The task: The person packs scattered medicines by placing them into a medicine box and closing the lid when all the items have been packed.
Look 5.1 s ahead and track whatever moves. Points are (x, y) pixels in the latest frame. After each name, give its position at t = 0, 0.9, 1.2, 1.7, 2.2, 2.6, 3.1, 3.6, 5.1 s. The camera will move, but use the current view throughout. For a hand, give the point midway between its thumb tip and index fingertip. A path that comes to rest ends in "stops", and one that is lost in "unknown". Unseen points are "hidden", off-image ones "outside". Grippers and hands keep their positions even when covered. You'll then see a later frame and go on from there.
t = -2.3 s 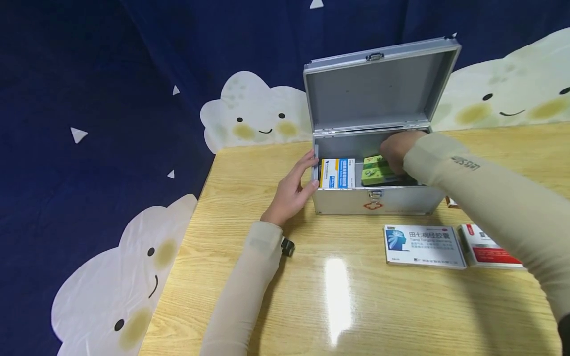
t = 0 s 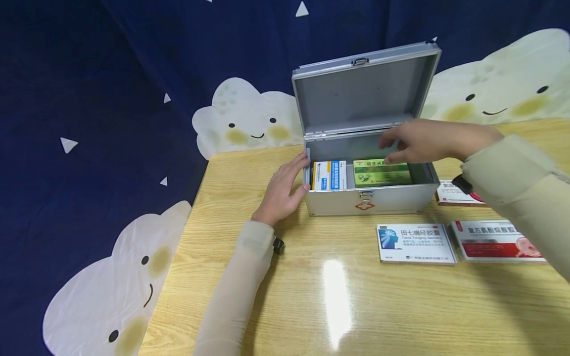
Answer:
right hand: (382, 156) (403, 167) (417, 177) (434, 192) (428, 215) (426, 227) (418, 239) (412, 247) (412, 249)

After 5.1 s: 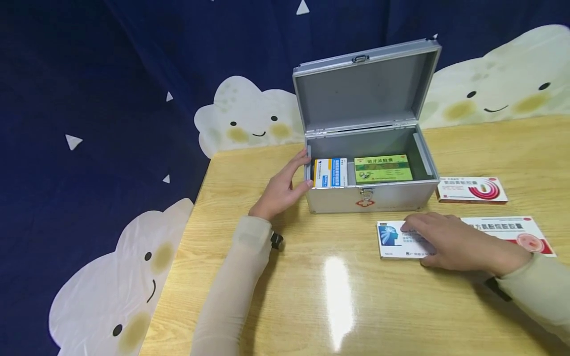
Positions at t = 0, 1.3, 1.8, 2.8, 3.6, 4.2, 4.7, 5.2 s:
white medicine carton with blue head graphic: (416, 239) (420, 237) (426, 233) (432, 218) (433, 185) (424, 167) (409, 158) (402, 151)
right hand: (412, 246) (417, 242) (423, 240) (435, 227) (433, 195) (426, 179) (409, 164) (402, 156)

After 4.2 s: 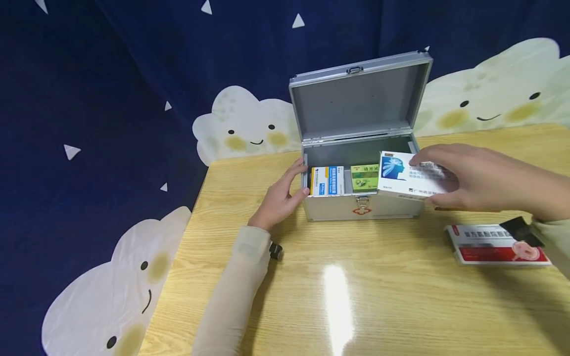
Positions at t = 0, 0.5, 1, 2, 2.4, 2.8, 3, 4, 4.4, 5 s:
white medicine carton with blue head graphic: (418, 175) (403, 165) (397, 159) (382, 151) (380, 152) (377, 153) (379, 152) (379, 162) stops
right hand: (420, 186) (404, 171) (397, 163) (383, 151) (381, 153) (376, 155) (376, 154) (381, 164) (385, 165) (387, 165)

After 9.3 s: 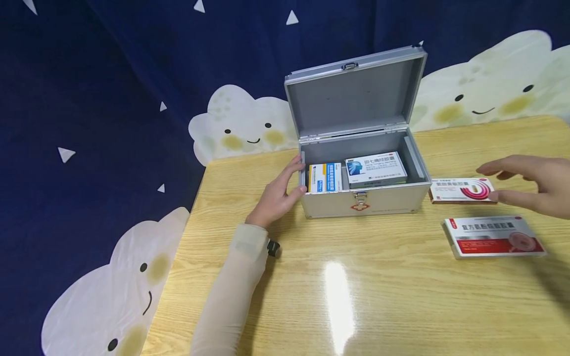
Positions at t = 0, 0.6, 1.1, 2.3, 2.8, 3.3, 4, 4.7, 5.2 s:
white medicine carton with broad red band: (495, 236) (495, 236) (494, 236) (493, 236) (495, 233) (498, 210) (501, 196) (501, 186) (495, 180)
right hand: (483, 182) (482, 210) (477, 230) (479, 239) (480, 235) (486, 212) (488, 199) (490, 188) (481, 182)

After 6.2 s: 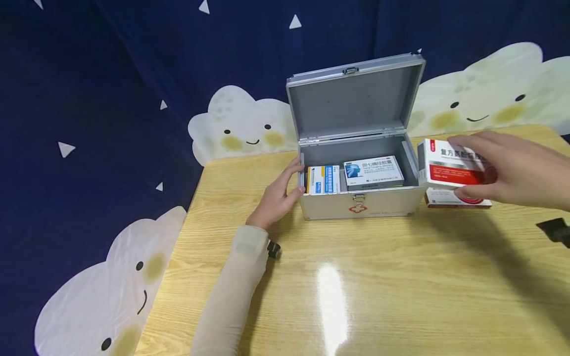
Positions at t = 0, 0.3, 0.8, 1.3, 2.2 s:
white medicine carton with broad red band: (468, 165) (447, 155) (422, 147) (404, 145) (381, 152)
right hand: (453, 169) (434, 159) (411, 150) (393, 148) (370, 155)

